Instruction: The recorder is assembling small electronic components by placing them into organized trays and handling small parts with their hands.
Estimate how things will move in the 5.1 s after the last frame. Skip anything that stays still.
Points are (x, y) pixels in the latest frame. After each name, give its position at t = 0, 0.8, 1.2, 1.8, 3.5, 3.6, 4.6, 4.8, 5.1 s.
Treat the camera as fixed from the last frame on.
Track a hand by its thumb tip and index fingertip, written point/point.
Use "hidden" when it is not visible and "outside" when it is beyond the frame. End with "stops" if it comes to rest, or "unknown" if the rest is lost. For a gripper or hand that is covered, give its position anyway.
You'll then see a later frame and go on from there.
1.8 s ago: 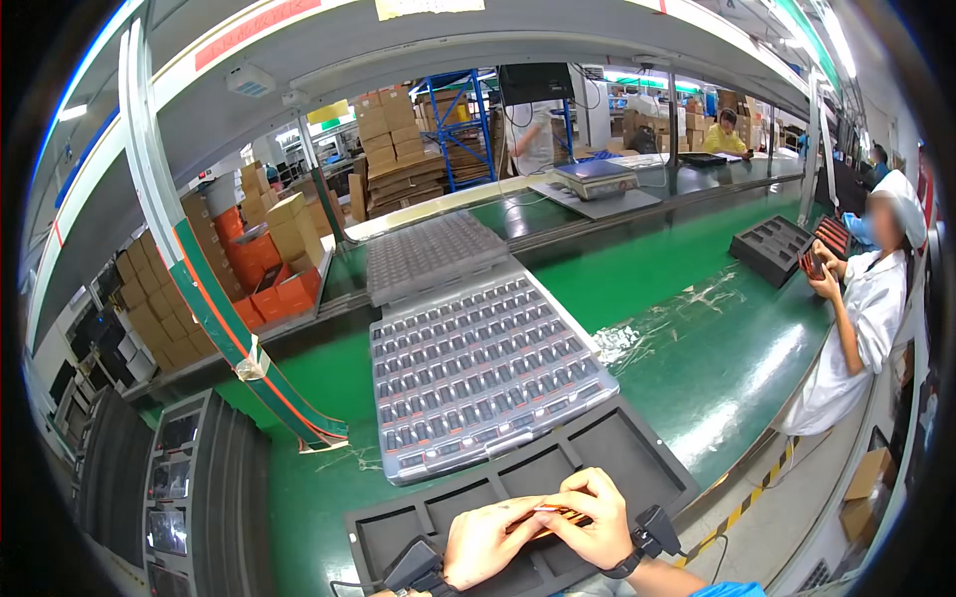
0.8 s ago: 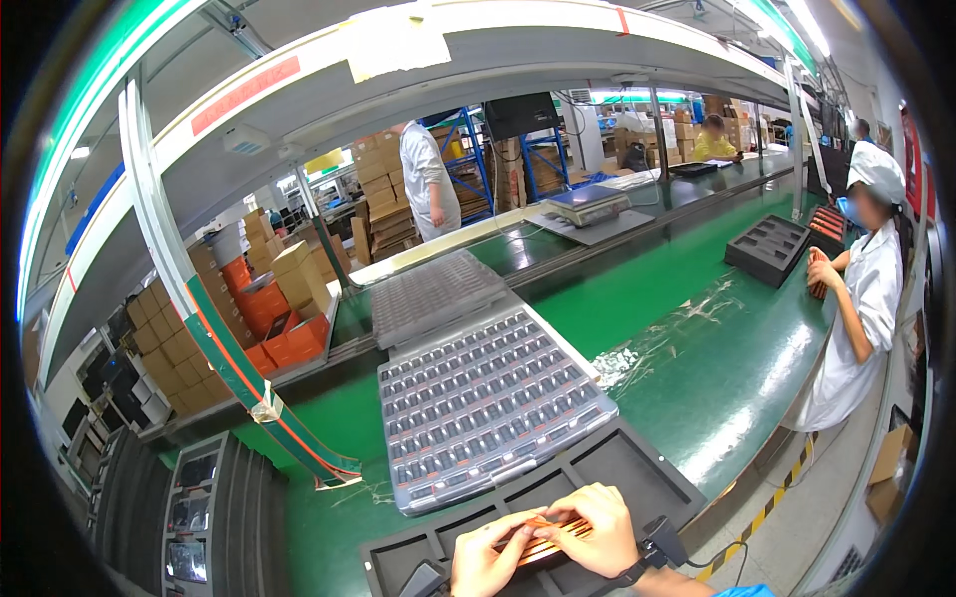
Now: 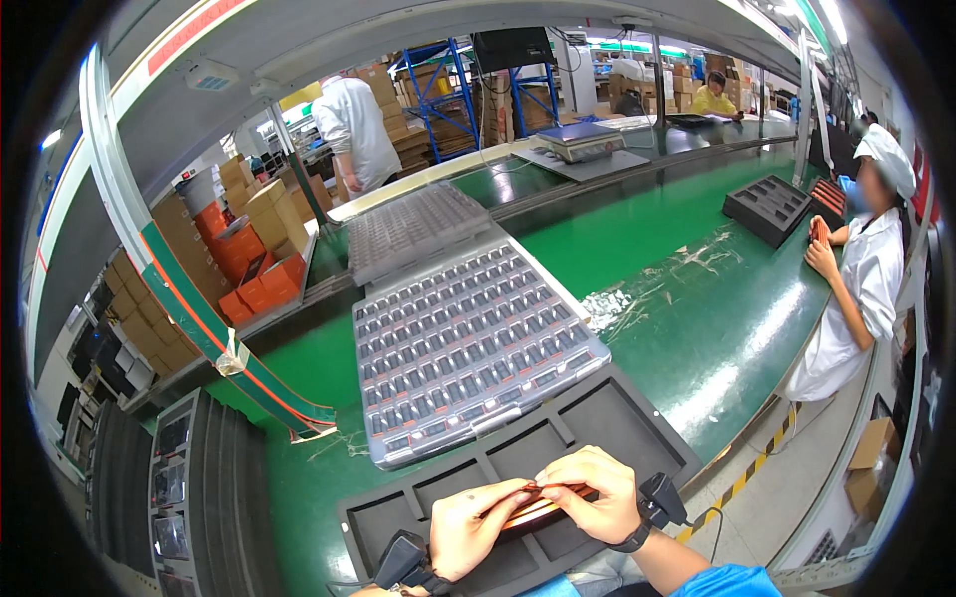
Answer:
right hand: (544, 488)/(544, 478) (573, 479)/(568, 475) (570, 508)/(572, 485) (566, 463)/(568, 453) (562, 498)/(561, 476) (557, 496)/(556, 473) (581, 477)/(586, 465) (573, 487)/(574, 476) (575, 502)/(575, 491)

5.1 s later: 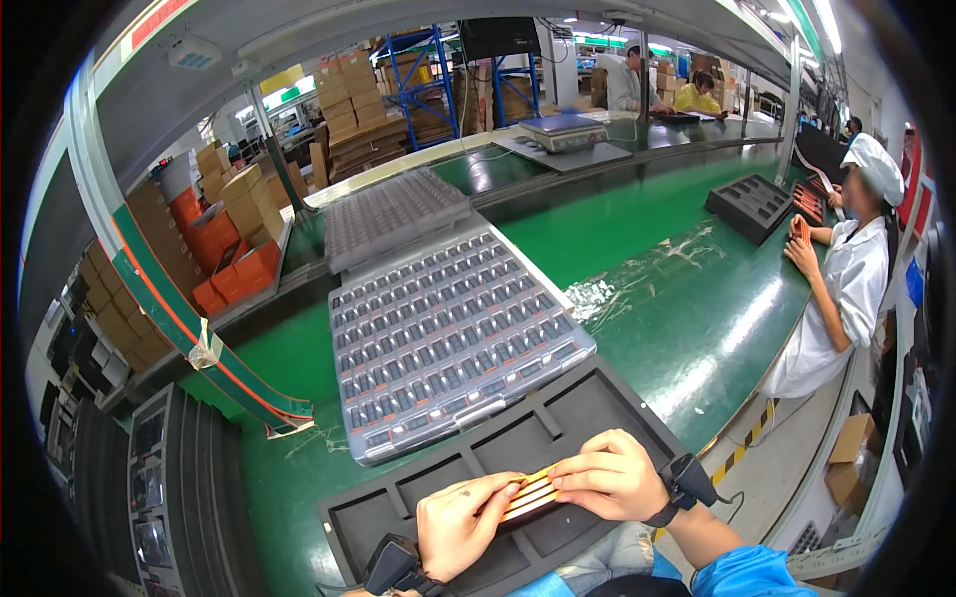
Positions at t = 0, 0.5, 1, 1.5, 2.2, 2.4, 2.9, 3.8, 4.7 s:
stack of orange-edged phones: (529, 497) (532, 491) (537, 492) (532, 492) (530, 492) (525, 489) (490, 476) (456, 514) (525, 483)
black foam tray: (503, 475) (503, 475) (503, 475) (503, 475) (503, 475) (503, 475) (503, 475) (503, 475) (499, 500)
left hand: (515, 486)/(517, 476) (516, 485)/(515, 475) (514, 492)/(515, 484) (512, 491)/(512, 487) (537, 509)/(520, 469) (525, 522)/(501, 487) (477, 483)/(483, 471) (441, 531)/(432, 520) (357, 592)/(336, 570)
right hand: (564, 494)/(564, 484) (543, 484)/(547, 467) (567, 473)/(573, 471) (564, 492)/(561, 479) (579, 511)/(567, 494) (581, 515)/(564, 490) (509, 502)/(507, 448) (549, 484)/(543, 438) (647, 425)/(646, 388)

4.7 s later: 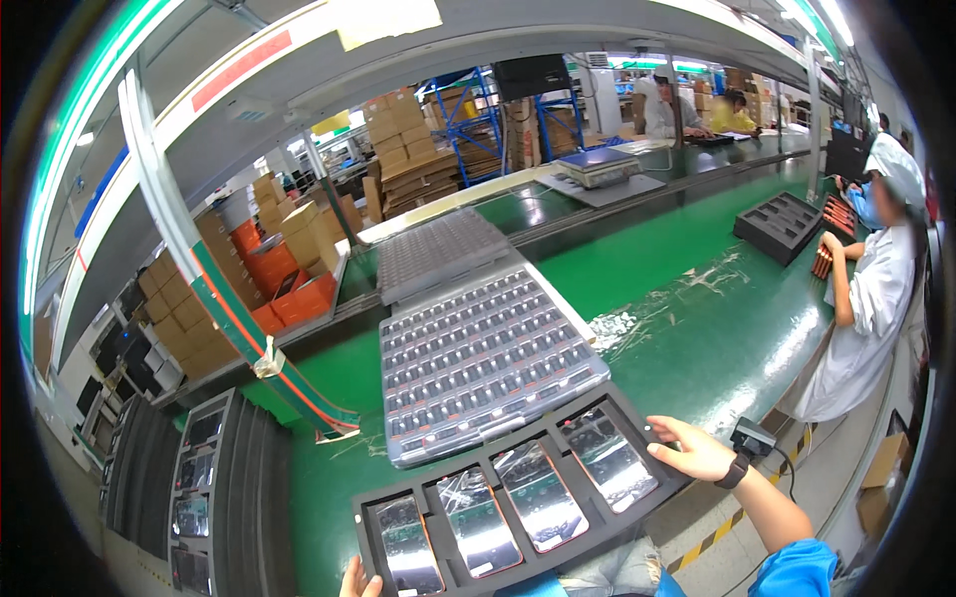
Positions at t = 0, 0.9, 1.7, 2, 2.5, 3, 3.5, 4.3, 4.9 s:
stack of orange-edged phones: (538, 496) (753, 394) (717, 302) stops
black foam tray: (511, 507) (761, 408) (728, 319) stops
black foam tray: (194, 493) (194, 493) (195, 499) (196, 499) (390, 576) (519, 510) (533, 495) (530, 508) (530, 508)
stack of orange-edged phones: (191, 515) (191, 515) (181, 520) (175, 523) (371, 572) (535, 488) (458, 516) (474, 487) (498, 502)
left hand: (374, 580)/(360, 561) (607, 412)/(649, 386) (244, 510)/(210, 494) (249, 508)/(219, 495) outside (548, 576)/(540, 555) (432, 553)/(403, 536) (456, 539)/(425, 526) (495, 507)/(478, 496)
right hand: (652, 447)/(656, 413) (827, 500)/(820, 485) unknown

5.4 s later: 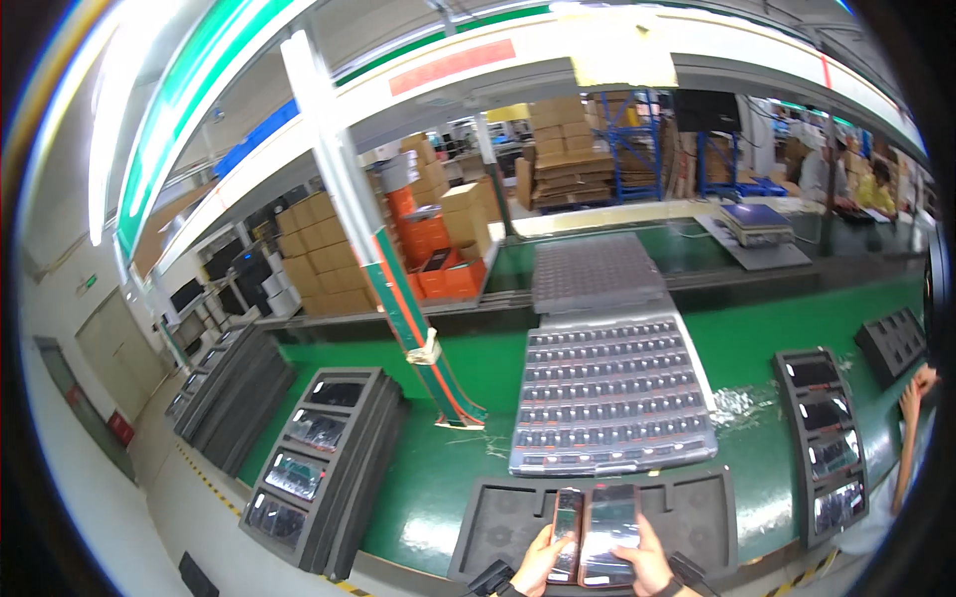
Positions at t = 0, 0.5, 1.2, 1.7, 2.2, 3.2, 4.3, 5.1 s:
stack of orange-edged phones: (597, 534) (586, 520) (621, 548) (644, 549) (641, 547) (637, 542) (625, 546) (633, 540)
left hand: (569, 537)/(572, 524) (595, 538)/(574, 517) (611, 561)/(626, 523) (613, 554)/(634, 527) (629, 571)/(641, 549) (611, 558)/(623, 517) stops
right hand: (613, 551)/(623, 515) (590, 555)/(616, 513) (656, 515)/(647, 508) (582, 358)/(587, 357) (533, 343)/(551, 339) (604, 413)/(606, 406) (653, 531)/(656, 523) (705, 422)/(713, 425)

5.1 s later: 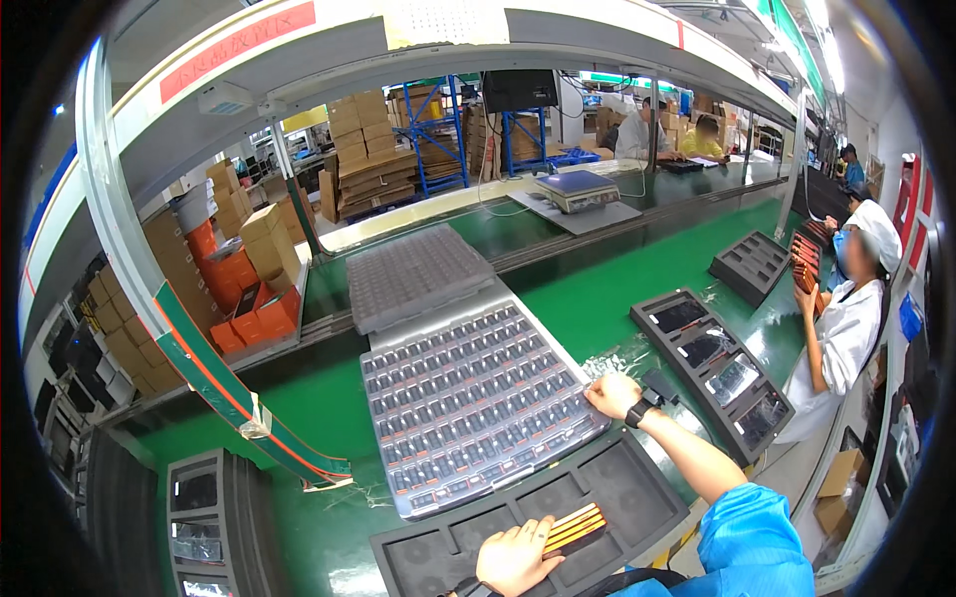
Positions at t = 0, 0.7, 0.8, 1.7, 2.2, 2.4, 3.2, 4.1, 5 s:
stack of orange-edged phones: (568, 531) (551, 519) (547, 521) (541, 512) stops
clear plastic compartment tray: (475, 400) (476, 394) (470, 399) (458, 402) (472, 373) (424, 320) (401, 288) (428, 234) (418, 273)
left hand: (559, 559)/(548, 518) (555, 550)/(527, 492) (554, 547)/(525, 488) (258, 414)/(330, 403) (314, 413)/(318, 392) (295, 350)/(290, 335) (320, 355)/(318, 348) (433, 529)/(415, 497) outside
right hand: (584, 395)/(592, 394) (588, 363)/(579, 356) (583, 376)/(572, 366) (602, 335)/(575, 324) (606, 304)/(576, 301) (596, 316)/(572, 313) (574, 341)/(565, 341) (477, 275)/(476, 260) (428, 282)/(433, 274)

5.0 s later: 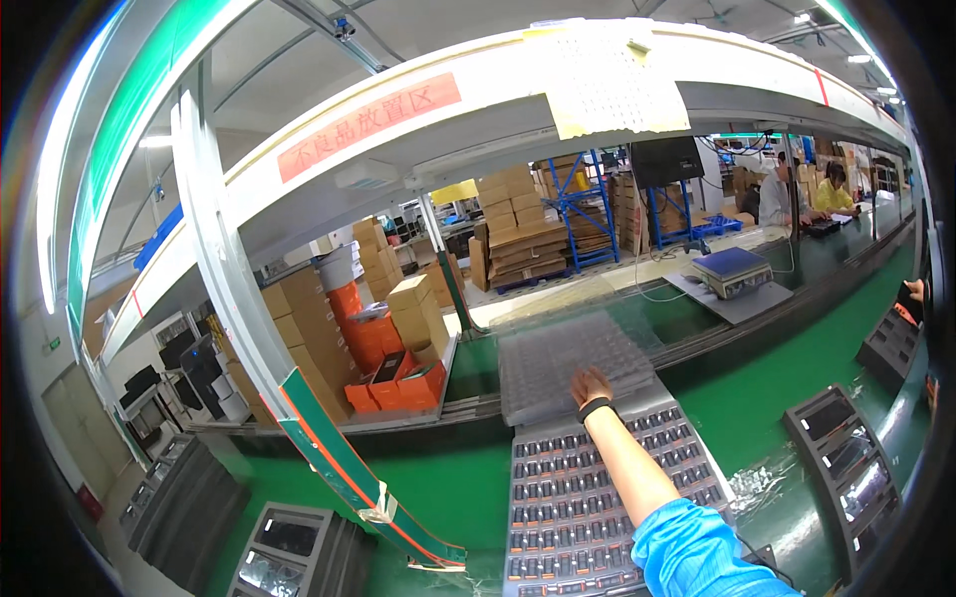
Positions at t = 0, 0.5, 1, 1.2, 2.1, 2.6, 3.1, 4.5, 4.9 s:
right hand: (583, 375)/(588, 366) (577, 378)/(583, 376) (572, 386)/(576, 389) (577, 386)/(579, 392) (667, 540)/(663, 532) (729, 580)/(728, 571) (710, 560)/(709, 545) (680, 566)/(672, 557) (656, 577)/(641, 569)

